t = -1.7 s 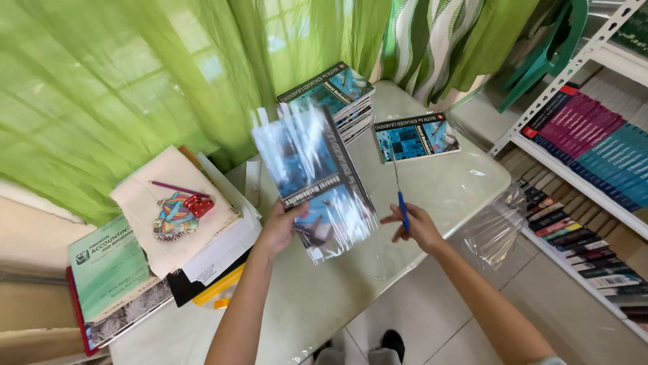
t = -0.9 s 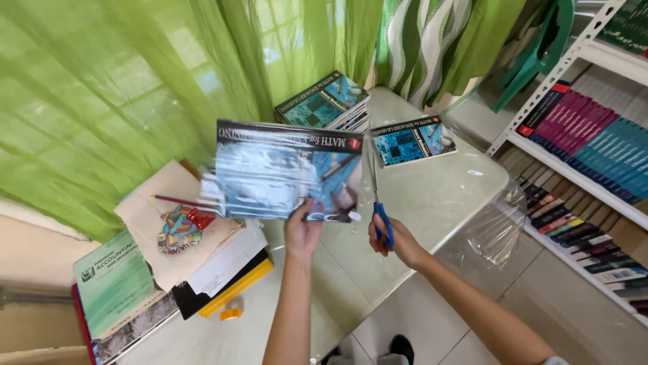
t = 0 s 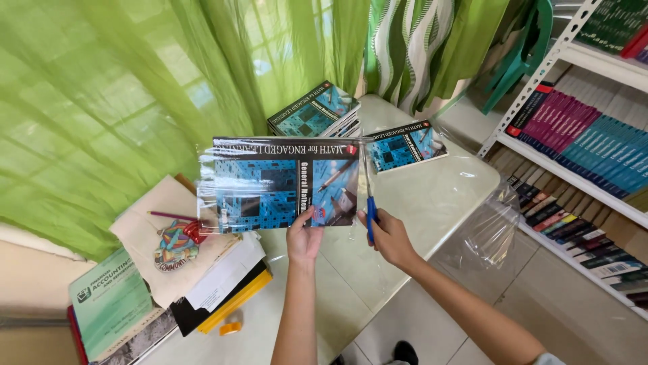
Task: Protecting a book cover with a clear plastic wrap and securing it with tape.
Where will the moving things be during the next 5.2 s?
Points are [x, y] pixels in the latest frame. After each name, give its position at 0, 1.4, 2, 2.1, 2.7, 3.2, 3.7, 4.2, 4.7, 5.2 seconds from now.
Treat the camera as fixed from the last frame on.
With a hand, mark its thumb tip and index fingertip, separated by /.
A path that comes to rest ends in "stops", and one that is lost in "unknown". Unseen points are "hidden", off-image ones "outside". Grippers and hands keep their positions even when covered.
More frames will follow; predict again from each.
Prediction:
blue math textbook in clear plastic wrap: [286, 184] [257, 183] [256, 195] [252, 193] [255, 201] [247, 200] [235, 222] [235, 220] [234, 218] [246, 231]
blue-handled scissors: [370, 198] [353, 192] [365, 198] [365, 201] [371, 207] [377, 212] [388, 221] [397, 228] [395, 228] [410, 210]
left hand: [310, 209]/[310, 194] [287, 203]/[287, 185] [279, 202]/[271, 182] [277, 202]/[269, 181] [263, 198]/[255, 195] [232, 182]/[243, 183] [215, 185]/[236, 184] [225, 185]/[239, 179] [225, 180]/[241, 177] [219, 198]/[250, 195]
right hand: [360, 213]/[371, 230] [348, 206]/[359, 227] [370, 209]/[378, 237] [370, 212]/[382, 240] [372, 220]/[390, 245] [386, 223]/[397, 250] [402, 236]/[415, 259] [405, 245]/[422, 263] [403, 248]/[425, 263] [409, 225]/[421, 244]

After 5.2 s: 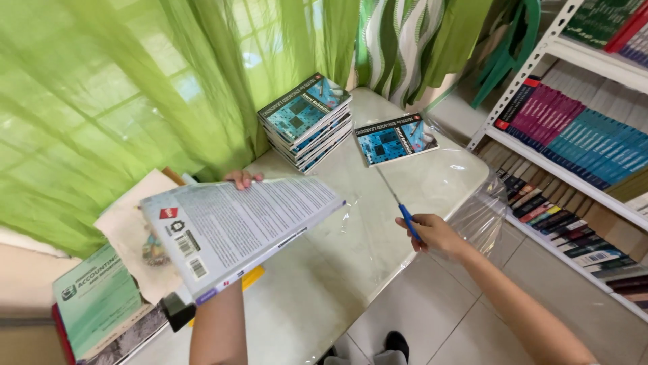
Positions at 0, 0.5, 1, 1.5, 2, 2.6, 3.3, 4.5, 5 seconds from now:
blue math textbook in clear plastic wrap: [235, 229] [281, 210] [308, 218] [332, 248] [318, 210] [328, 223] [307, 251] [268, 256] [282, 249]
blue-handled scissors: [400, 205] [392, 220] stops
left hand: [205, 195]/[238, 192] [284, 234]/[284, 220] [302, 246]/[304, 235] [322, 254]/[325, 246] [326, 220]/[318, 213] [332, 263]/[334, 268] [316, 271]/[313, 259] [270, 268]/[268, 255] [292, 272]/[288, 252]
right hand: [399, 220]/[411, 239] [400, 225]/[407, 229] [344, 219]/[337, 215] [367, 235]/[363, 239] [352, 242]/[341, 232] [355, 218]/[348, 220] [356, 239]/[359, 234] [312, 230]/[315, 219] [326, 214]/[324, 211]

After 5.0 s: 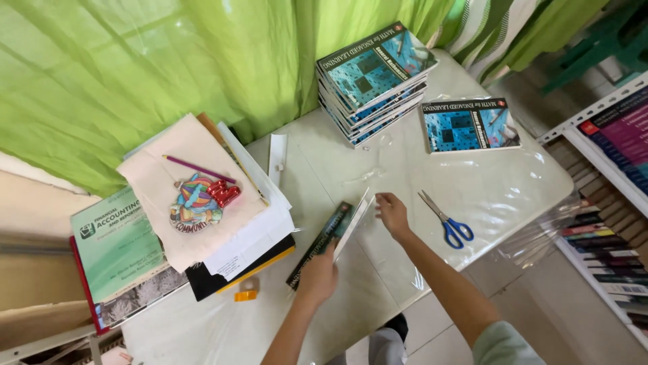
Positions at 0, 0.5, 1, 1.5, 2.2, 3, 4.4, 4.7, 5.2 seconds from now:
blue math textbook in clear plastic wrap: [329, 241] [349, 255] [348, 258] [358, 262] [358, 262] [358, 262] [382, 236] stops
left hand: [336, 269]/[334, 244] [370, 266]/[363, 251] [373, 279]/[366, 264] [373, 309]/[368, 268] [337, 346]/[339, 315] outside/[320, 355] [364, 263]/[355, 246] [368, 260]/[358, 241] [361, 225]/[364, 234]
right hand: [377, 202]/[374, 197] [394, 257]/[390, 254] [403, 290]/[397, 277] [427, 299]/[423, 291] [433, 360]/[428, 354] [394, 345]/[393, 347] [402, 248]/[415, 238] [403, 243]/[415, 234] [398, 238]/[391, 228]

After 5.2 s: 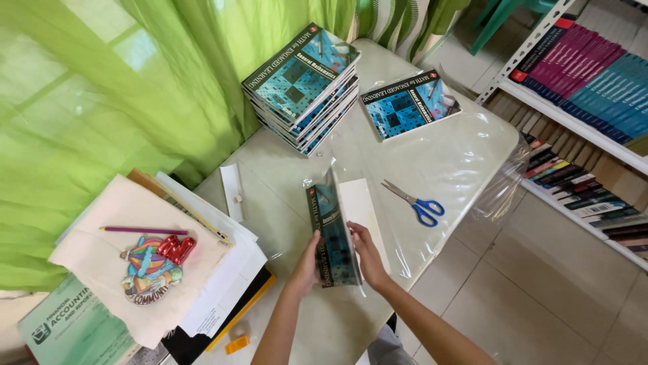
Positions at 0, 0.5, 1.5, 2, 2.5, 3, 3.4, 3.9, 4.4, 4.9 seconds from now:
blue math textbook in clear plastic wrap: [344, 233] [334, 238] [307, 258] [303, 259] stops
left hand: [318, 233]/[327, 238] [326, 237]/[324, 236] [268, 260]/[263, 251] [263, 269]/[255, 242] [343, 252]/[336, 231] [353, 255]/[354, 210] [353, 253]/[351, 197] [348, 253]/[350, 197] stops
right hand: [357, 233]/[349, 225] [332, 258]/[323, 243] [344, 249]/[352, 224] [343, 251]/[352, 225] [361, 227]/[354, 219] [358, 194]/[351, 190] [353, 192]/[354, 186] [355, 195]/[354, 186] [355, 194]/[347, 185] [357, 199]/[348, 185]

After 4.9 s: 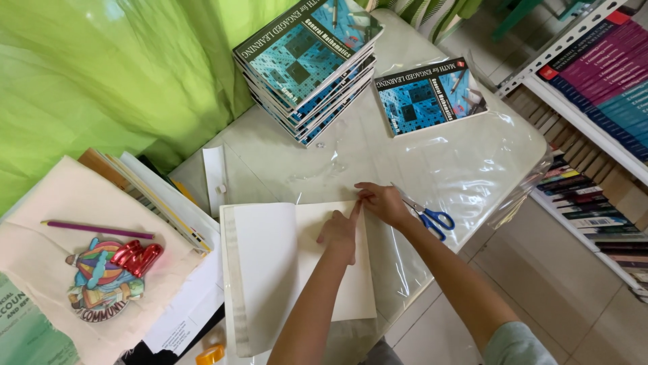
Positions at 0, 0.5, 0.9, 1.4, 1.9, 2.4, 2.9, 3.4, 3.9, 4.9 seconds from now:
left hand: [346, 264]/[355, 200] [343, 261]/[356, 200] [342, 261]/[357, 200] [341, 259]/[350, 199] [341, 262]/[350, 199] [345, 261]/[352, 197] [346, 261]/[353, 197] [345, 263]/[351, 199] [346, 262]/[345, 204] [311, 204]/[317, 195]
right hand: [365, 202]/[357, 185] [364, 202]/[358, 185] [364, 201]/[363, 181] [364, 201]/[356, 184] [361, 202]/[365, 177] [368, 199]/[371, 188] [370, 197]/[371, 189] [361, 199]/[363, 192] [361, 201]/[359, 198] [357, 200]/[356, 195]

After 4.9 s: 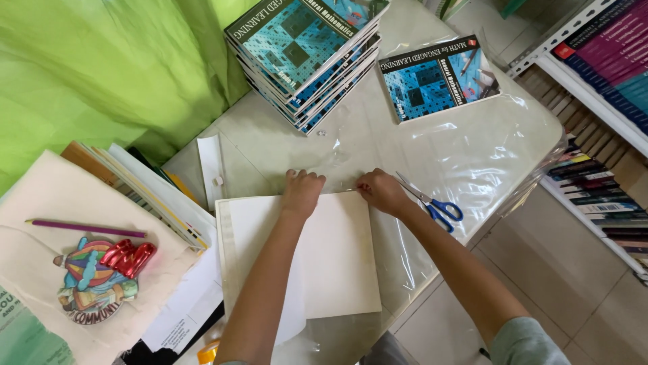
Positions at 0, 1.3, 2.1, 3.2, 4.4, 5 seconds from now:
left hand: [312, 197]/[318, 188] [308, 205]/[310, 210] [317, 216]/[322, 199] [323, 228]/[334, 197] [343, 230]/[332, 196] [336, 233]/[312, 205]
right hand: [360, 192]/[358, 187] [360, 195]/[359, 191] [365, 209]/[360, 198] [367, 205]/[359, 198] [369, 215]/[360, 198] [366, 214]/[359, 200]

